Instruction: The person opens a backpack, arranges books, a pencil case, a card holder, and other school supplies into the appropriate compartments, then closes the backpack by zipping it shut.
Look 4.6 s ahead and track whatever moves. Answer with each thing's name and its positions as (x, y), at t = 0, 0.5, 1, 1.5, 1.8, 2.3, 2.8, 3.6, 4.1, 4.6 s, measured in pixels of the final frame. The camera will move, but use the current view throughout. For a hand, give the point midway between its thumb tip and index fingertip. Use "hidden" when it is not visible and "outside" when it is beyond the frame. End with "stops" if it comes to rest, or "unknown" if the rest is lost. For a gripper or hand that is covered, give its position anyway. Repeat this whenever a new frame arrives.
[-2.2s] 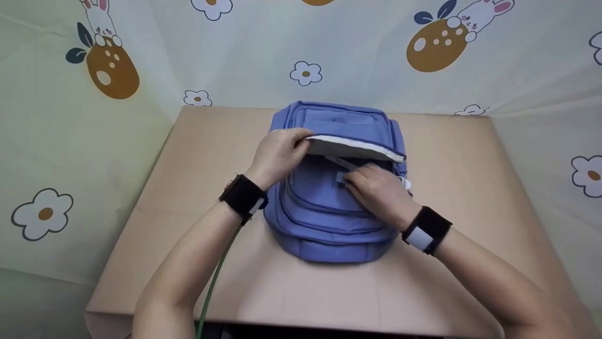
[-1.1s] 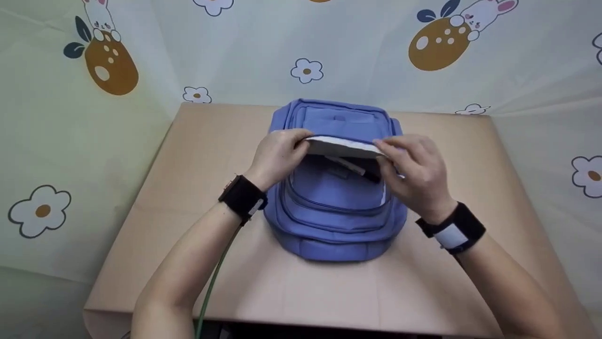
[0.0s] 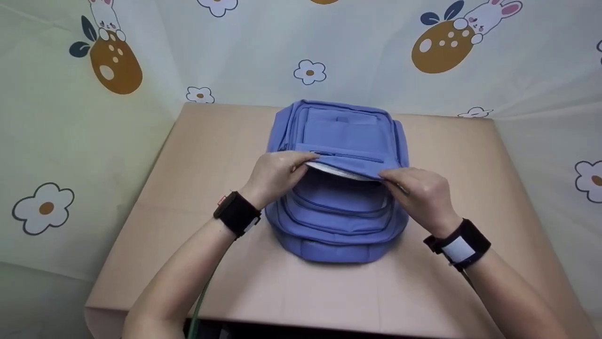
left hand: (309, 163) (306, 191) (320, 194) (350, 190) (349, 192) (350, 192) (349, 192) (349, 194) (366, 213) (363, 212)
right hand: (379, 181) (370, 205) (368, 210) (370, 211) (397, 175) (393, 164) (399, 170) (398, 191) (398, 190) (400, 207)

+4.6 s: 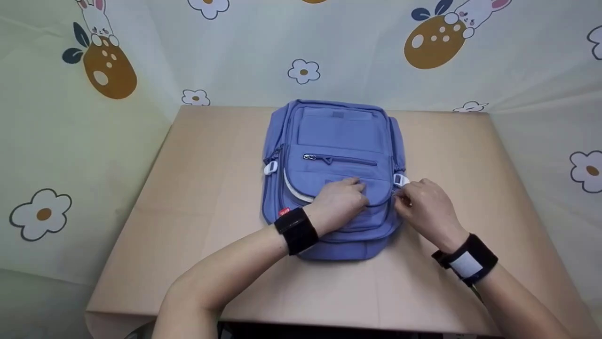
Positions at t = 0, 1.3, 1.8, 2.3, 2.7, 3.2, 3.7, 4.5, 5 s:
left hand: (360, 209) (330, 209) (331, 209) (325, 208) (302, 202) (303, 203) (303, 203) (302, 203) (314, 213)
right hand: (397, 203) (391, 210) (367, 221) (362, 219) (362, 219) (351, 221) (317, 215) (346, 209) (345, 210)

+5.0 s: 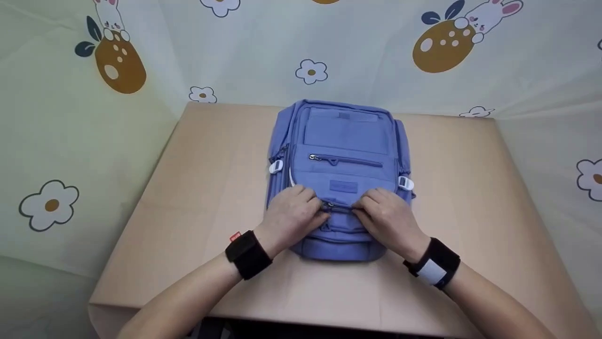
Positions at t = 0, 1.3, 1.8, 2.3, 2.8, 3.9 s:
left hand: (319, 212) (292, 202) (294, 202) (295, 201) (282, 180) (282, 178)
right hand: (350, 211) (349, 211) (317, 203) (315, 204) (317, 205) (298, 195)

